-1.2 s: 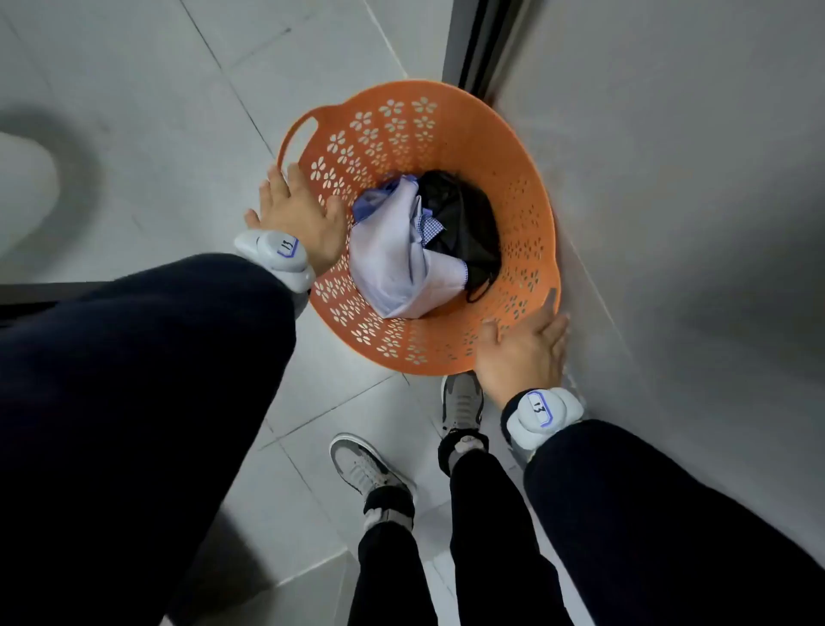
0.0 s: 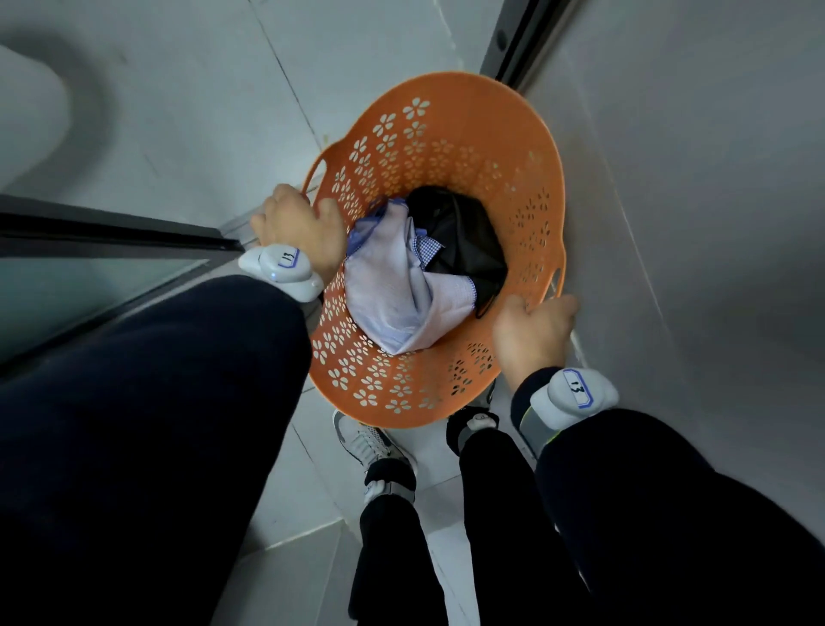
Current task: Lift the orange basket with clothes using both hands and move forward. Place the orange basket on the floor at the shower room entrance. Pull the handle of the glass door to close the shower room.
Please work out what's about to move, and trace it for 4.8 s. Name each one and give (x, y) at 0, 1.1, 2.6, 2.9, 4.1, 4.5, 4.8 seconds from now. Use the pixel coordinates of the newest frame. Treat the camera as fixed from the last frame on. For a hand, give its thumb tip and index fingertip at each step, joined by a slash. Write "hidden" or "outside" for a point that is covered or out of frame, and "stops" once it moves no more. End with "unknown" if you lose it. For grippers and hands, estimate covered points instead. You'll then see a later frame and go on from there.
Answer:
orange laundry basket with clothes: (432, 252) (258, 372) (282, 336) stops
left hand: (313, 204)/(298, 209) (29, 494)/(45, 496) outside outside unknown
right hand: (521, 306)/(543, 309) (231, 434)/(261, 415) (81, 477)/(128, 440) outside unknown

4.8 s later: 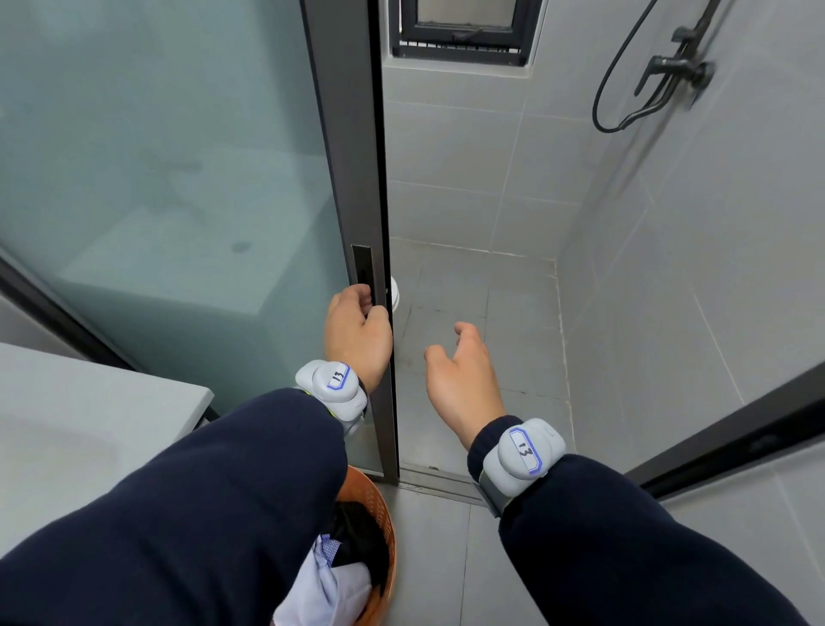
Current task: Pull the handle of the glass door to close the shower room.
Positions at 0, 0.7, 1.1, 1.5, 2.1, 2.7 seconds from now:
frosted glass sliding door: (209, 217) (293, 211) (364, 205) (434, 209) (562, 219) (648, 237)
left hand: (372, 313)/(369, 289) (466, 330)/(463, 304) (545, 344)/(539, 315) (630, 360)/(622, 327) (790, 388)/(769, 350) outside
right hand: (438, 350)/(458, 324) (535, 362)/(550, 335) (613, 376)/(624, 351) (703, 393)/(710, 369) outside outside

